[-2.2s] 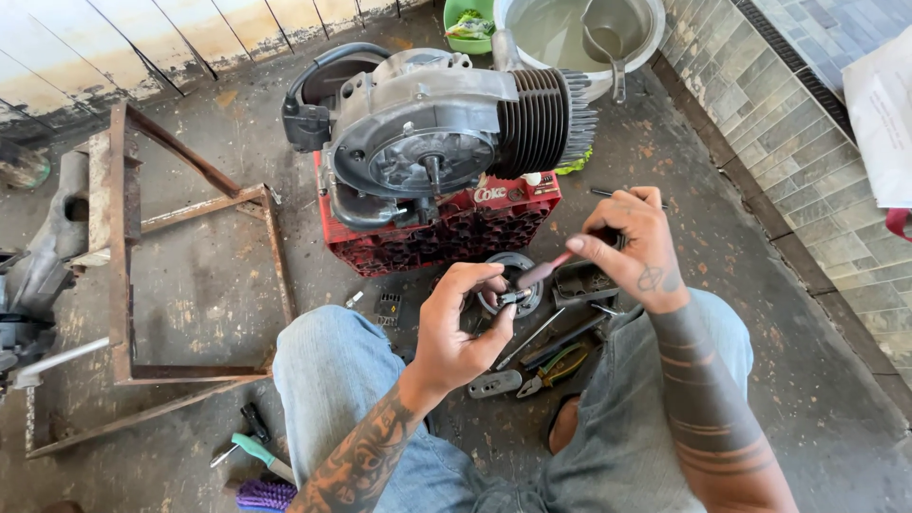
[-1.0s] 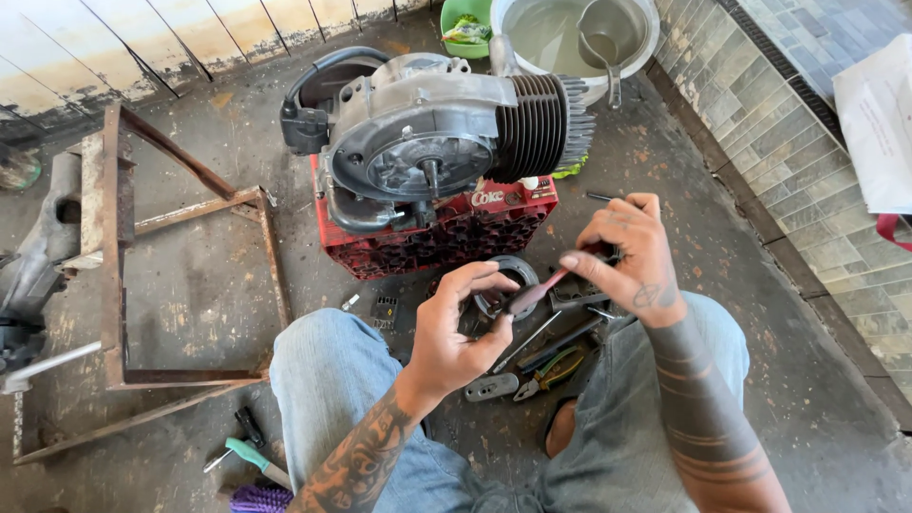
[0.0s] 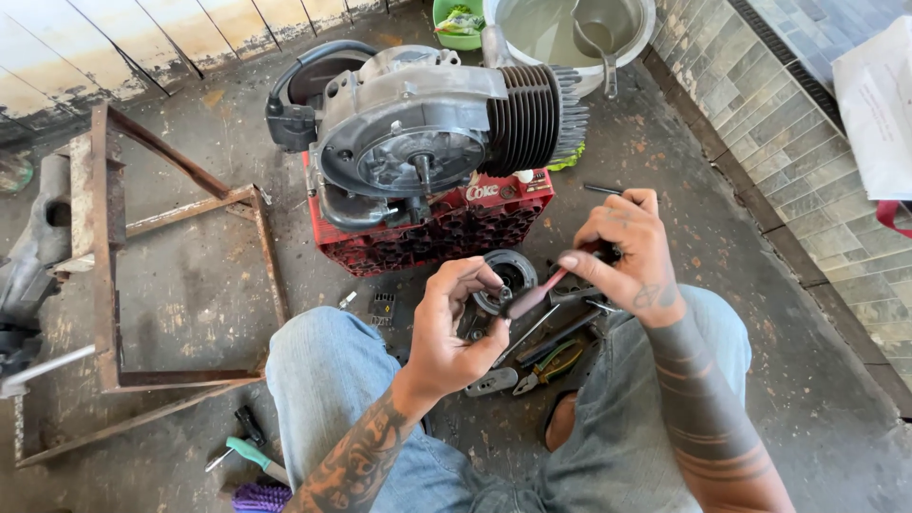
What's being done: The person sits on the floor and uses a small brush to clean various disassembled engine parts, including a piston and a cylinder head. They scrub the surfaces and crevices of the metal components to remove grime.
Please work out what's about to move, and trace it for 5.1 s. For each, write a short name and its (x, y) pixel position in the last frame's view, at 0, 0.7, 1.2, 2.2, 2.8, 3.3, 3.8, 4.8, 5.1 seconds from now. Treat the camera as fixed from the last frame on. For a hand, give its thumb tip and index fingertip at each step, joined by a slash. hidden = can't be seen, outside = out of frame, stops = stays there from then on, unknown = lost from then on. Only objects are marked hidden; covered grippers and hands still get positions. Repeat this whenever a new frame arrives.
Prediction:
red toothbrush: (553, 279) (562, 258) (558, 262) (566, 258) (570, 250) (555, 273) (560, 265) (574, 266) (563, 265)
left hand: (507, 317)/(475, 257) (510, 316)/(469, 247) (510, 315)/(471, 239) (507, 315)/(434, 225) (507, 319)/(435, 231) (511, 319)/(447, 237) (505, 318)/(447, 270) (506, 306)/(507, 274) (503, 303)/(512, 282)
right hand: (553, 259)/(576, 256) (564, 240)/(591, 238) (561, 243)/(595, 236) (572, 236)/(603, 234) (577, 229)/(604, 230) (556, 255)/(582, 249) (566, 249)/(587, 242) (579, 243)/(593, 243) (571, 241)/(591, 239)

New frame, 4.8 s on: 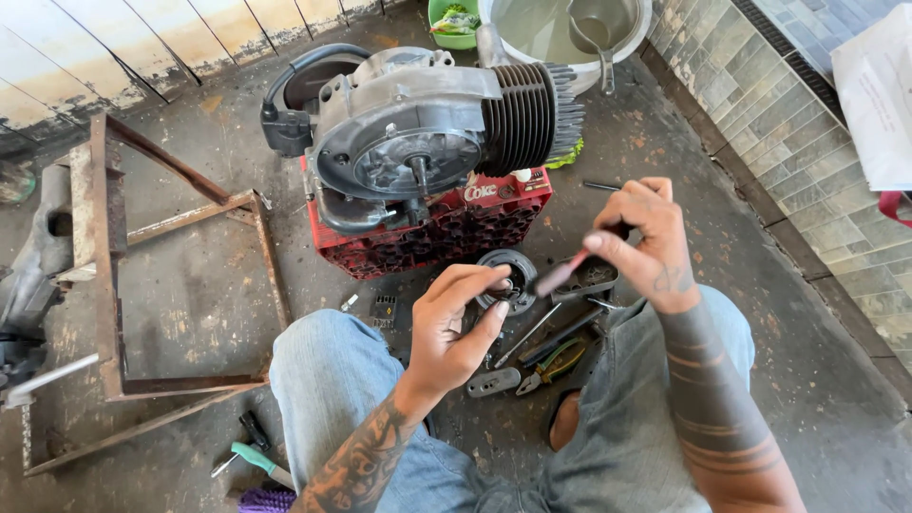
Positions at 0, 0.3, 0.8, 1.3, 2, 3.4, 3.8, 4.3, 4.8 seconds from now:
red toothbrush: (574, 262) (564, 262) (563, 255) (557, 271) (563, 262) (558, 269) (552, 275) (561, 255) (555, 262)
left hand: (507, 304)/(507, 272) (504, 301)/(512, 280) (507, 300)/(502, 261) (517, 308)/(509, 271) (521, 306)/(512, 266) (520, 311)/(512, 274) (522, 303)/(509, 263) (523, 301)/(506, 266) (529, 302)/(516, 264)
right hand: (579, 240)/(594, 239) (571, 237)/(591, 235) (569, 234)/(592, 233) (562, 246)/(588, 244) (567, 243)/(596, 237) (562, 249)/(591, 242) (554, 254)/(586, 250) (566, 235)/(599, 236) (560, 241)/(594, 239)

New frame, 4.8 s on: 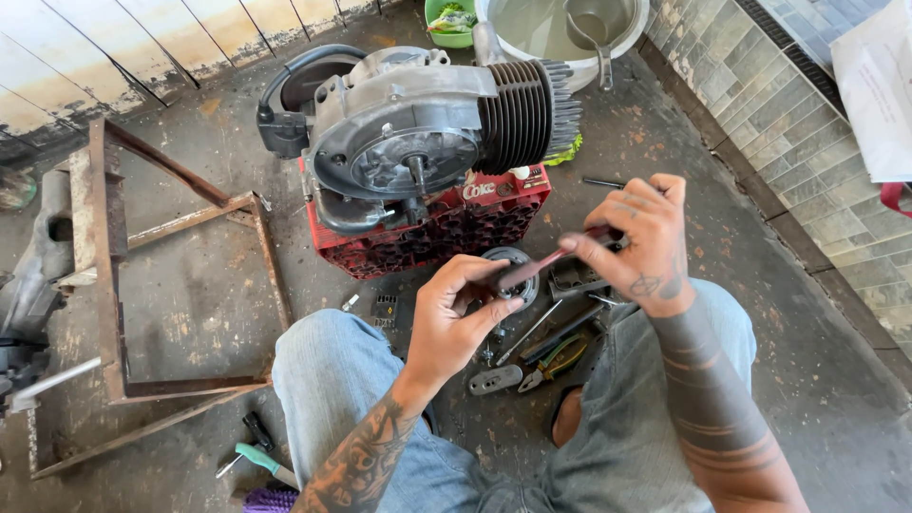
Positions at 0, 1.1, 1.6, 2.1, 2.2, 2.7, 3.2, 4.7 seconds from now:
red toothbrush: (549, 259) (550, 251) (528, 257) (541, 241) (528, 260) (543, 245) (536, 266) (556, 248)
small dark metal engine part: (497, 286) (506, 271) (494, 267) (492, 270) (492, 267) (499, 274) (494, 286) (511, 279)
left hand: (524, 300)/(510, 263) (506, 288)/(496, 247) (496, 284)/(487, 255) (491, 280)/(477, 253) (495, 284)/(479, 255) (494, 289)/(487, 258) (494, 285)/(495, 251) (509, 292)/(515, 259)
right hand: (553, 238)/(587, 235) (559, 230)/(587, 234) (537, 239)/(558, 244) (551, 225)/(563, 235) (537, 243)/(553, 248) (551, 225)/(574, 228) (543, 243)/(564, 245) (562, 227)/(585, 227)

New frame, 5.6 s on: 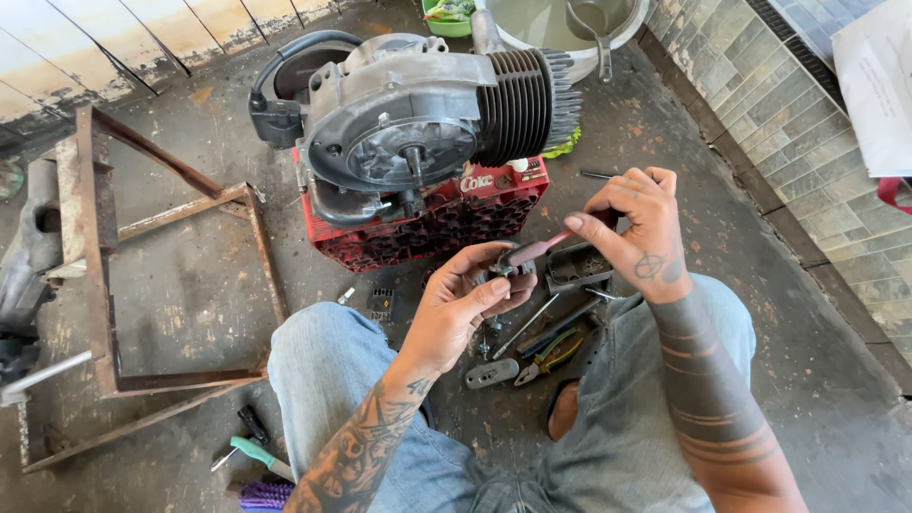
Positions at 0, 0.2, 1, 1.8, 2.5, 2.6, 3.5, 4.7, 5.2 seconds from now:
red toothbrush: (554, 241) (547, 250) (521, 312) (515, 414) stops
small dark metal engine part: (502, 268) (500, 268) hidden (528, 434) stops
steel shaft with gear: hidden hidden hidden hidden hidden hidden (243, 479) outside hidden
left hand: (506, 282)/(508, 247) (508, 284)/(510, 248) (442, 303)/(428, 266) outside (342, 386)/(347, 378) (341, 389)/(347, 376) outside outside outside
right hand: (561, 213)/(585, 220) (552, 227)/(578, 229) (512, 332)/(499, 312) (471, 350)/(462, 334) (437, 297)/(435, 289) (440, 295)/(439, 288) (214, 483)/(210, 458) outside unknown

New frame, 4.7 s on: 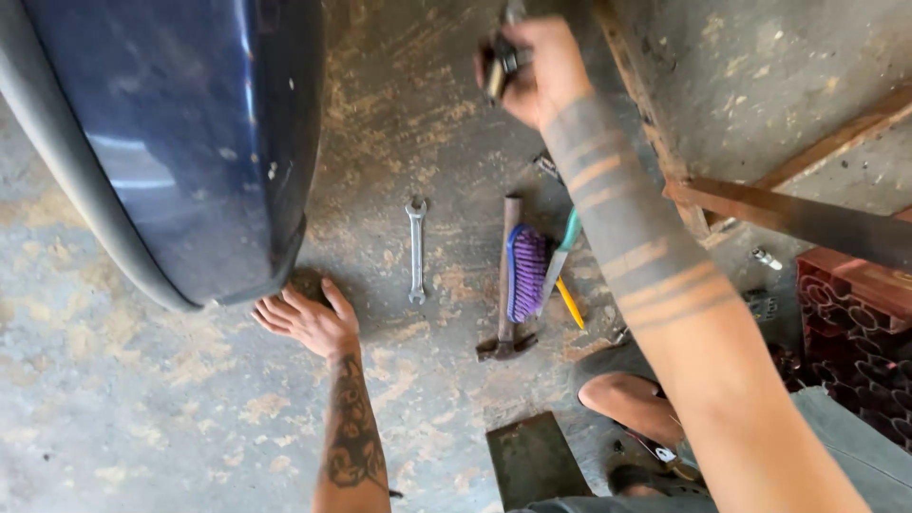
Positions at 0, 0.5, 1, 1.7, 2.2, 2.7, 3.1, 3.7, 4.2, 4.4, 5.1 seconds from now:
red toothbrush: outside outside outside outside outside (659, 485) (745, 507) (787, 483) (773, 472) (784, 489) (774, 476)
left hand: (323, 278)/(285, 277) (321, 284)/(276, 282) (327, 297)/(292, 292) unknown

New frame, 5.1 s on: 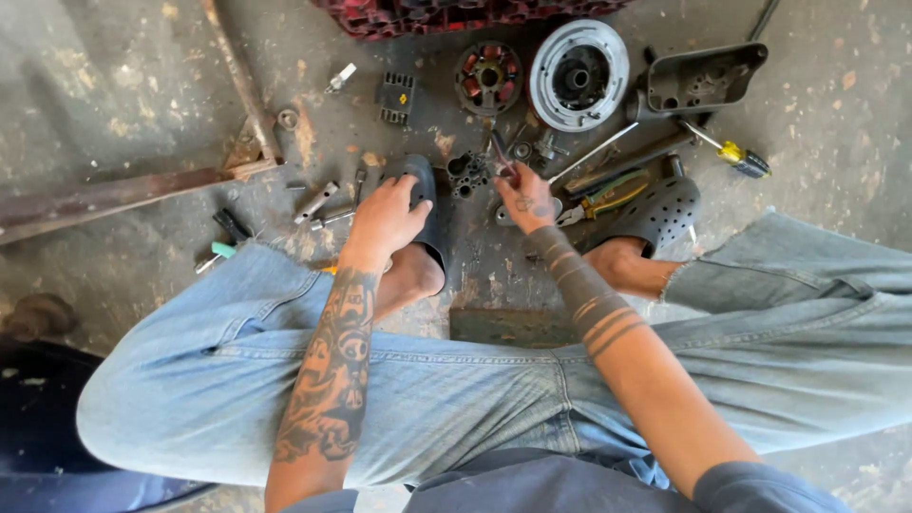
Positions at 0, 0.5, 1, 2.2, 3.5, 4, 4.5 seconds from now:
red toothbrush: (506, 160) (559, 169) (524, 261) (900, 102) outside outside outside
small dark metal engine part: (539, 256) (539, 256) hidden (657, 148) (770, 43) (756, 78) (768, 78)
left hand: (425, 207)/(413, 187) (434, 204)/(423, 181) (442, 200)/(430, 175) (697, 213)/(765, 154) (787, 70)/(820, 6) (758, 102)/(806, 53) (760, 103)/(805, 53)
right hand: (497, 180)/(507, 174) (558, 185)/(565, 180) (544, 266)/(545, 256) (687, 165)/(714, 105) outside outside/(905, 80) outside/(896, 70)

